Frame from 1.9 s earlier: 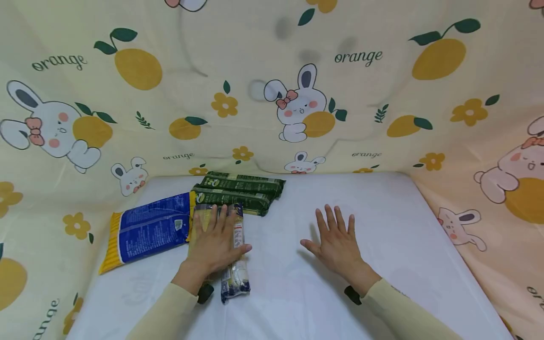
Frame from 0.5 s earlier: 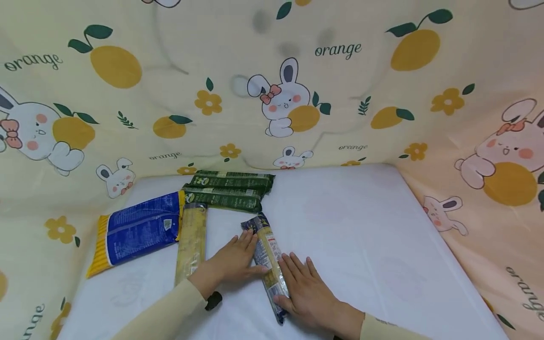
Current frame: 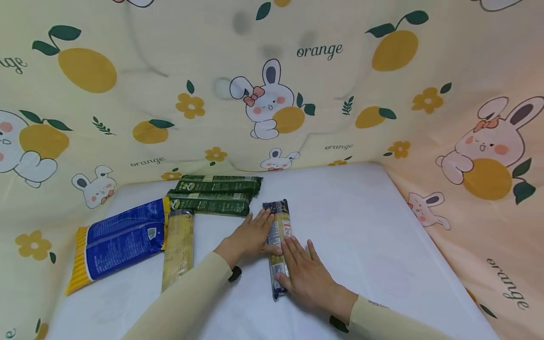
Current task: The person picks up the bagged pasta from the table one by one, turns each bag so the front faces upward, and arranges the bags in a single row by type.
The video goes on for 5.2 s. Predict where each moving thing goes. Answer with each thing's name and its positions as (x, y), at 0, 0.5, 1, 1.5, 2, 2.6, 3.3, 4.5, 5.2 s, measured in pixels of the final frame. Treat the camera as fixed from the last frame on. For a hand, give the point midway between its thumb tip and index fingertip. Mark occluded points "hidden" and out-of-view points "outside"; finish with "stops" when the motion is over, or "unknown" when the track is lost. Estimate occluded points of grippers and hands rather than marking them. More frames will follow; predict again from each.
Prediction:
gold spaghetti bag with dark ends: (279, 248) (278, 231) (280, 231) (281, 230) (280, 223) (285, 203) (281, 206) (269, 209) (279, 223)
left hand: (283, 232) (275, 204) (288, 190) (286, 188) (283, 172) (283, 156) (281, 160) (259, 164) (265, 177)
right hand: (285, 258) (285, 240) (301, 260) (301, 261) (301, 260) (301, 244) (293, 248) (289, 247) (302, 256)

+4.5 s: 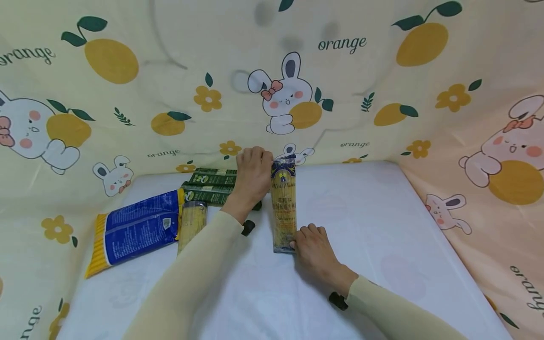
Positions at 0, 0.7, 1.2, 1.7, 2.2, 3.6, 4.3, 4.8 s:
gold spaghetti bag with dark ends: (284, 205) (293, 219) (299, 222) (302, 229) (300, 228) (351, 215) (383, 213) (387, 215)
La Sicilia spaghetti bag with navy label: (192, 236) (192, 236) (192, 236) (192, 236) (192, 236) (192, 236) (192, 236) (188, 248)
left hand: (274, 159) (279, 173) (284, 174) (297, 193) (302, 214) (194, 228) (194, 228) (200, 226)
right hand: (302, 244) (315, 253) (320, 253) (322, 254) (298, 235) (352, 221) (385, 218) (384, 217)

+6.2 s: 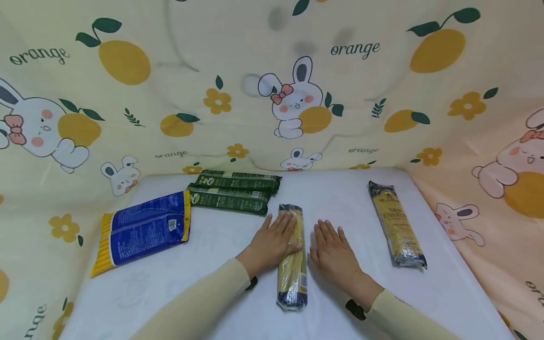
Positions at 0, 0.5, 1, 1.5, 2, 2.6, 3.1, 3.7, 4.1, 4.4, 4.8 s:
La Sicilia spaghetti bag with navy label: (292, 256) (290, 244) (291, 238) (292, 240) (292, 239) (299, 218) (304, 207) (302, 210) (295, 212) (296, 213) (291, 213)
left hand: (302, 232) (296, 219) (292, 209) (301, 194) (298, 189) (296, 162) (295, 162) (303, 161) (294, 165) (294, 165) (284, 163)
right hand: (320, 236) (307, 251) (299, 251) (314, 271) (310, 273) (318, 254) (316, 250) (309, 254) (315, 253) (312, 252) (311, 251)

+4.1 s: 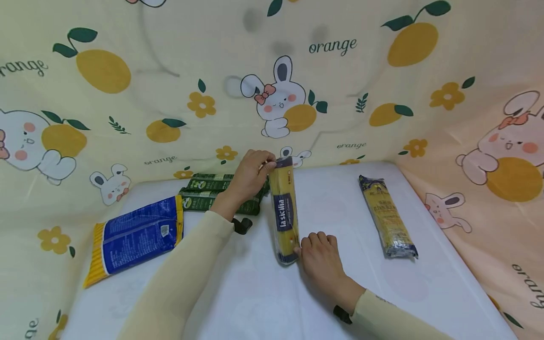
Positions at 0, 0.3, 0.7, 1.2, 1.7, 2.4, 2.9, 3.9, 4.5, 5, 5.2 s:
La Sicilia spaghetti bag with navy label: (284, 211) (285, 211) (280, 211) (284, 224) (291, 226) (303, 233) (300, 231) (344, 219) (354, 219) stops
left hand: (281, 164) (281, 164) (271, 162) (267, 173) (274, 176) (292, 190) (301, 213) (223, 197) (209, 197) (218, 193) (226, 193)
right hand: (307, 250) (303, 249) (302, 248) (310, 256) (316, 256) (325, 254) (298, 239) (342, 222) (353, 223) stops

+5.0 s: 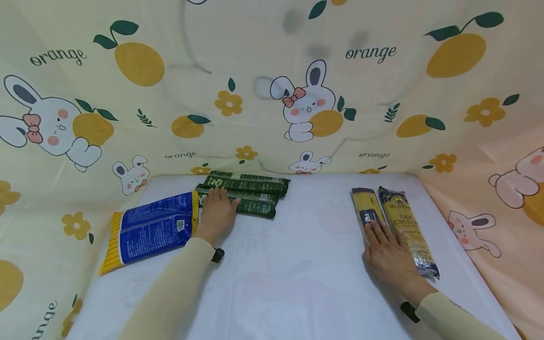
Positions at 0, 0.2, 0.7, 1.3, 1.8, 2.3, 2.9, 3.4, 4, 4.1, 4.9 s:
green and red Olivoila pasta bag: (235, 203) (236, 203) (237, 203) (250, 220) (264, 239) (276, 249) (281, 254) (283, 254) (285, 247) (290, 238) (294, 221)
left hand: (235, 193) (243, 193) (250, 200) (266, 222) (282, 240) (285, 232) (287, 224) (294, 204) (295, 188) (295, 179) (289, 170)
right hand: (371, 235) (371, 235) (368, 235) (316, 231) (296, 251) (294, 271) (291, 274) (307, 291) (304, 286) (305, 280) (302, 267)

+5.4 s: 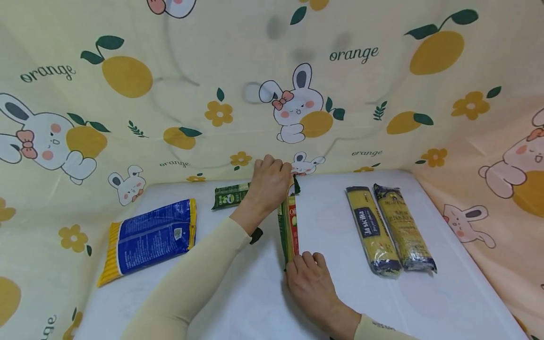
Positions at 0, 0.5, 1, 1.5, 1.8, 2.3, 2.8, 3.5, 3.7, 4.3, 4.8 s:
green and red Olivoila pasta bag: (289, 223) (285, 225) (281, 229) (279, 228) (282, 234) (292, 243) (299, 242) (303, 250) (303, 250) (321, 241) (336, 235)
left hand: (292, 173) (285, 171) (283, 174) (278, 176) (265, 181) (272, 191) (281, 190) (290, 204) (301, 225) (304, 218) (249, 191)
right hand: (296, 270) (291, 270) (302, 256) (296, 256) (303, 256) (314, 259) (322, 258) (314, 261) (301, 258) (321, 246) (338, 240)

